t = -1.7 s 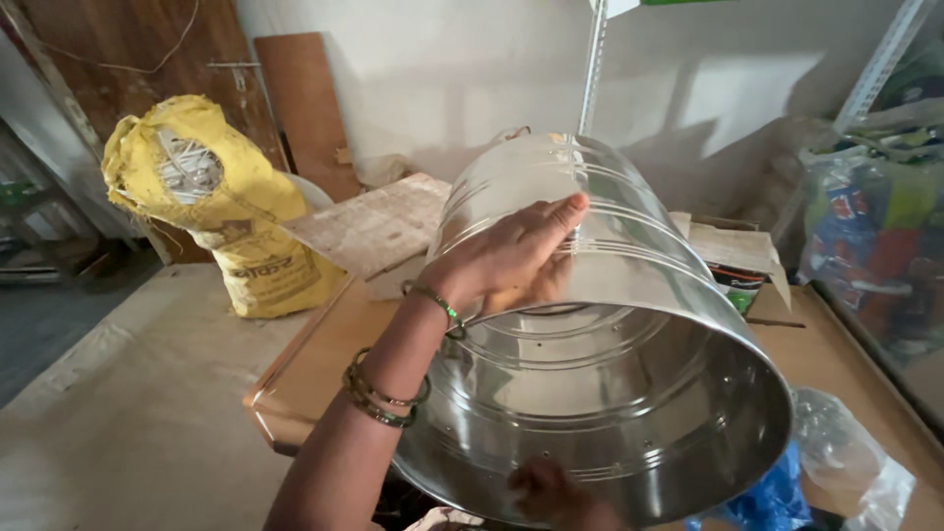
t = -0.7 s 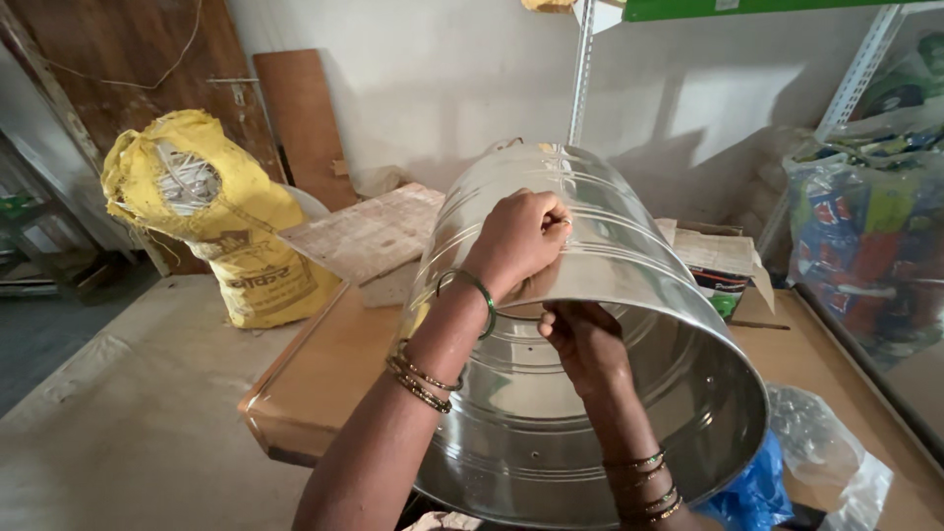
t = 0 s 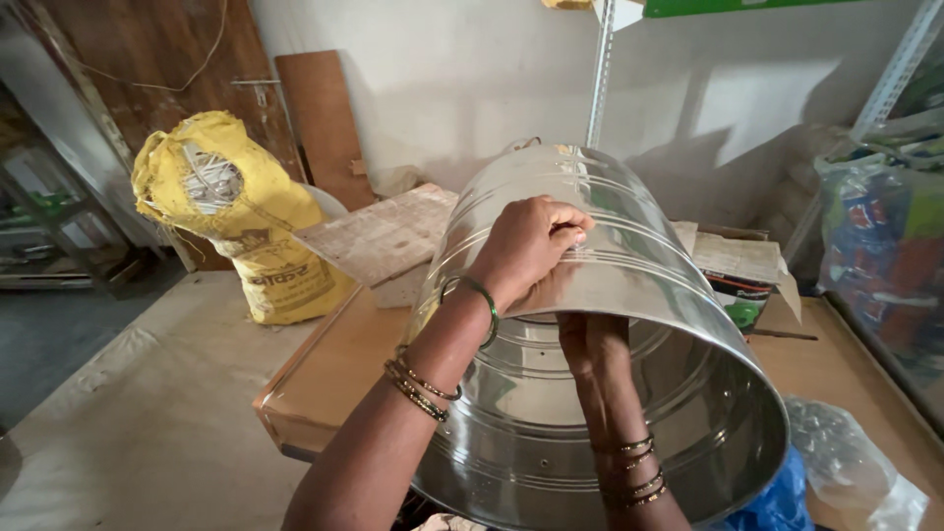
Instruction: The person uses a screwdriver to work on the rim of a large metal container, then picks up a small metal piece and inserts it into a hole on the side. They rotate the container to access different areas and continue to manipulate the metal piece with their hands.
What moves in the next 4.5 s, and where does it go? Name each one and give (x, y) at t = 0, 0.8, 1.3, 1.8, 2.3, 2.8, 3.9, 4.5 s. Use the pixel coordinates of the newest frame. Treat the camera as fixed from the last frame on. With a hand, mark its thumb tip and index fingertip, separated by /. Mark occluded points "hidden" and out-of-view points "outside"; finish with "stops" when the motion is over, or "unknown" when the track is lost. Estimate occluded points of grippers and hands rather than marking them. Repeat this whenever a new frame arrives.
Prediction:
right hand: (599, 278)/(594, 271) (595, 275)/(589, 269) (594, 276)/(587, 269) (588, 268)/(576, 260) (604, 264)/(584, 249) (585, 284)/(571, 271) (581, 270)/(579, 252) (582, 270)/(578, 254)

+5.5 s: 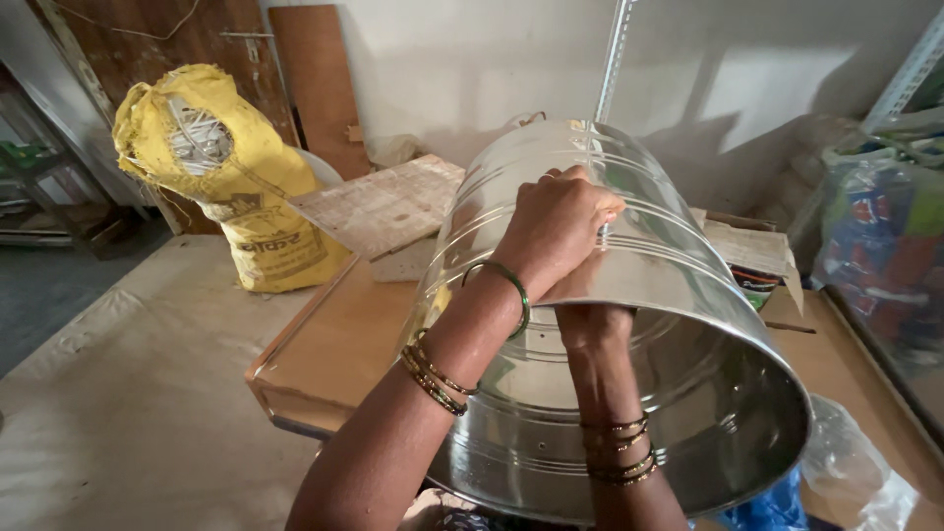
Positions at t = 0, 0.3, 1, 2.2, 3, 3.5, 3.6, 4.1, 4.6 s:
large stainless steel drum: (605, 317) (601, 318) (601, 321) (608, 317) (580, 316) (591, 315) (593, 314) (573, 298) (573, 298)
small metal eye bolt: (603, 232) (603, 233) (603, 237) (608, 232) (611, 224) (628, 222) stops
left hand: (608, 211)/(619, 209) (610, 212)/(619, 212) (612, 214)/(620, 216) (614, 209)/(615, 213) (623, 200)/(627, 183) (655, 339)/(654, 262) (654, 342)/(648, 259) (554, 403)/(565, 351) (479, 463)/(493, 443)
right hand: (599, 250)/(594, 236) (600, 249)/(594, 236) (601, 251)/(595, 240) (600, 255)/(592, 249) (595, 441)/(582, 442) (847, 506)/(843, 501) (856, 502)/(854, 497) (747, 500)/(727, 483) (756, 439)/(747, 434)

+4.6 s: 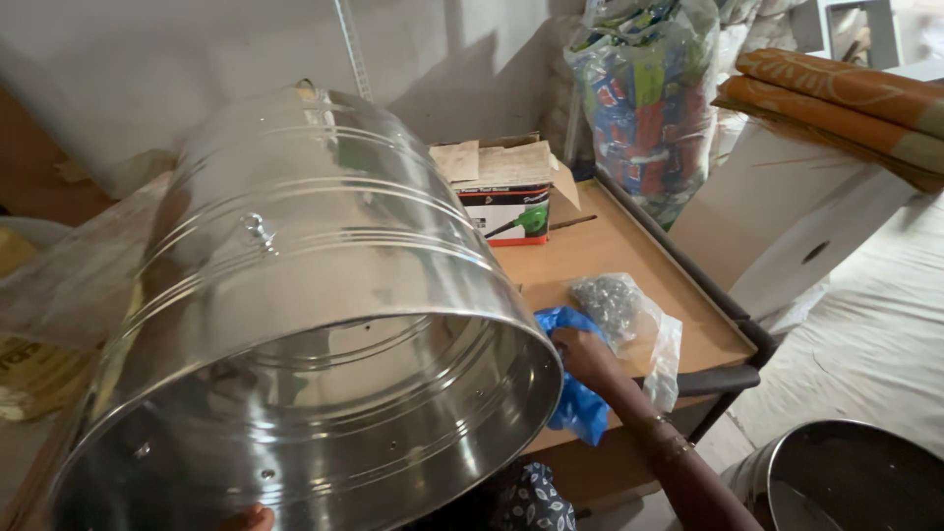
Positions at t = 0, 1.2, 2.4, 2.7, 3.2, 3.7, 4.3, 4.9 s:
small metal eye bolt: hidden hidden hidden hidden hidden (651, 388) (229, 403) (179, 249)
left hand: outside/(274, 516) (469, 522)/(470, 496) (586, 480)/(591, 489) (588, 391)/(596, 398) (554, 386)/(565, 390) (601, 462)/(599, 450) (207, 454)/(176, 406) (175, 284)/(130, 241)
right hand: (559, 345)/(553, 343) (610, 374)/(605, 360) (629, 345)/(629, 352) (628, 338)/(630, 340) (626, 339)/(629, 339) (660, 405)/(643, 404) (298, 402)/(297, 372) (186, 235)/(191, 221)

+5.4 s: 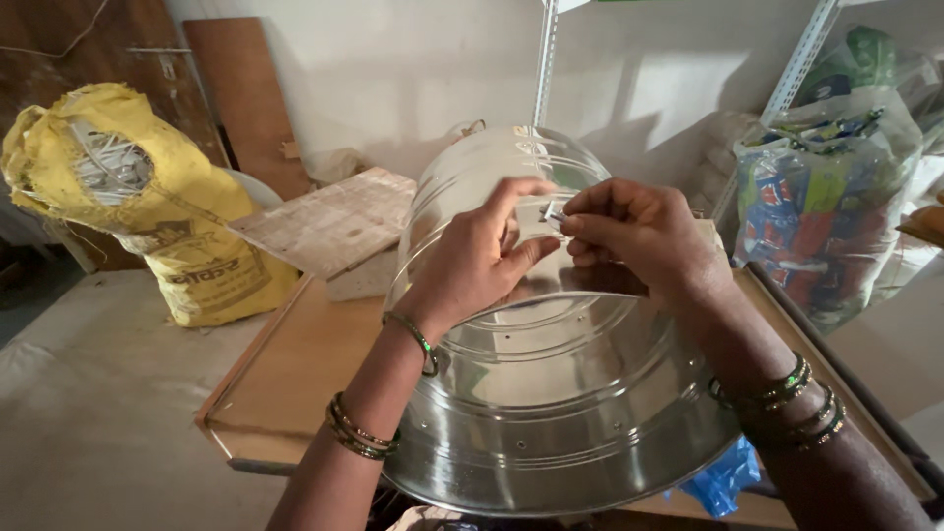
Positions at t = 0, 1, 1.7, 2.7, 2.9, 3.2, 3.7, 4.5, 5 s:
left hand: (547, 237)/(541, 201) (539, 213)/(523, 212) (537, 212)/(519, 205) (537, 213)/(519, 205) (541, 214)/(523, 213) (535, 208)/(522, 211) (538, 210)/(527, 214) (554, 240)/(546, 205) (530, 207)/(522, 209)
right hand: (574, 221)/(568, 216) (554, 217)/(554, 208) (575, 201)/(559, 202) (570, 200)/(555, 196) (555, 215)/(550, 213) (565, 224)/(557, 192) (565, 223)/(559, 209) (562, 215)/(567, 219) (562, 217)/(549, 199)

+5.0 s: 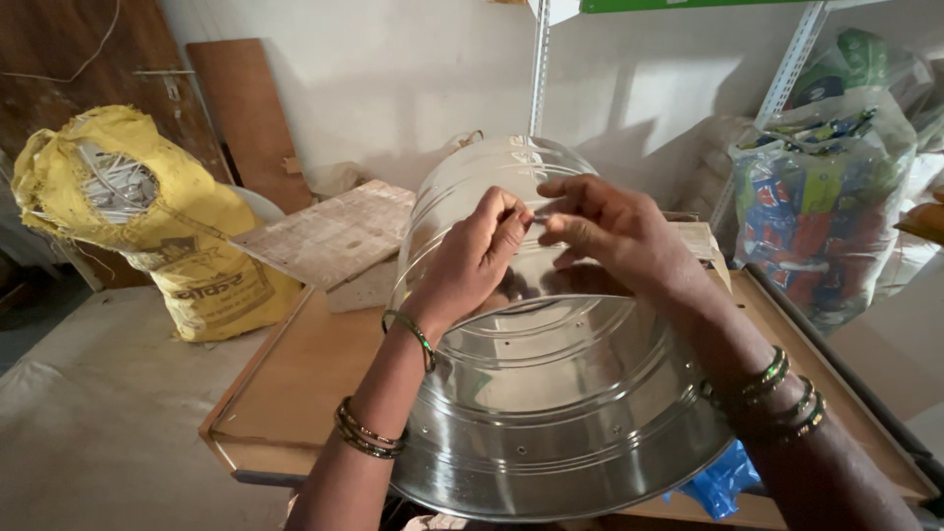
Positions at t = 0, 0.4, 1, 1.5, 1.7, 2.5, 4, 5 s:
small metal eye bolt: (537, 218) (539, 221) (543, 227) (491, 225) (487, 213) (481, 240) (524, 201) (505, 191)
round metal washer: hidden hidden hidden hidden (465, 219) (469, 236) (516, 199) (479, 183)
left hand: (524, 216)/(517, 218) (524, 213)/(518, 229) (505, 201)/(514, 232) (431, 189)/(455, 204) (449, 188)/(475, 201) (447, 185)/(476, 196) (489, 200)/(495, 213) (468, 180)/(463, 187)
right hand: (555, 225)/(543, 208) (555, 229)/(552, 215) (554, 233)/(558, 221) (511, 232)/(503, 210) (508, 213)/(501, 190) (490, 243)/(480, 223) (523, 208)/(532, 187) (525, 206)/(528, 196)

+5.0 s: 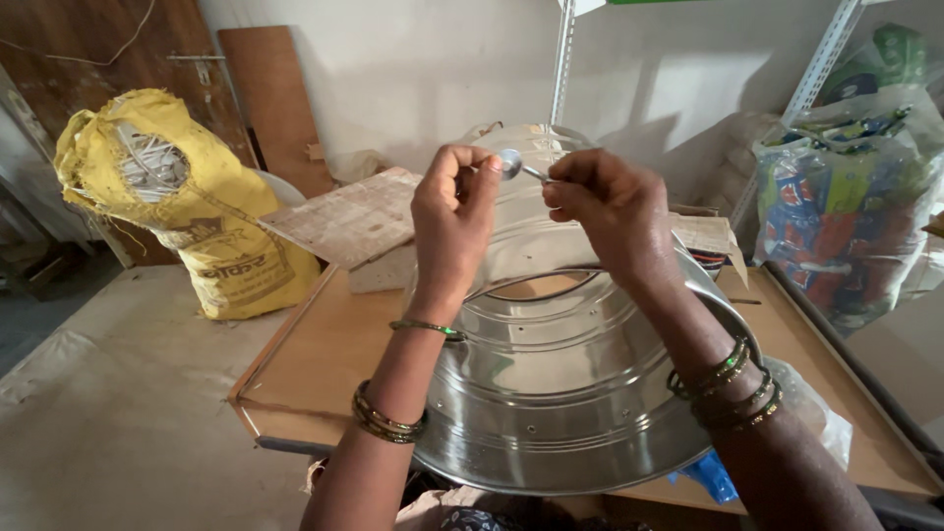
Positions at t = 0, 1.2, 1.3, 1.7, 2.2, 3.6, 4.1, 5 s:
large stainless steel drum: (572, 307) (572, 307) (572, 307) (572, 301) (563, 285) (531, 280) (534, 282) (550, 283)
small metal eye bolt: (533, 173) (490, 168) (508, 171) (706, 186) (697, 238) (610, 224) (613, 232) (635, 240)
round metal washer: (507, 164) (484, 168) (503, 172) (700, 187) (693, 240) (607, 227) hidden hidden
left hand: (497, 160)/(492, 167) (478, 174)/(490, 192) (498, 174)/(509, 192) (593, 267)/(558, 248) (449, 255)/(445, 244) (416, 261)/(412, 251) (426, 260)/(418, 256) (451, 250)/(452, 240)
right hand: (551, 188)/(554, 178) (497, 172)/(495, 152) (520, 178)/(516, 158) (727, 189)/(725, 169) (715, 240)/(705, 225) (624, 222)/(617, 210) (626, 226)/(624, 217) (643, 239)/(646, 226)

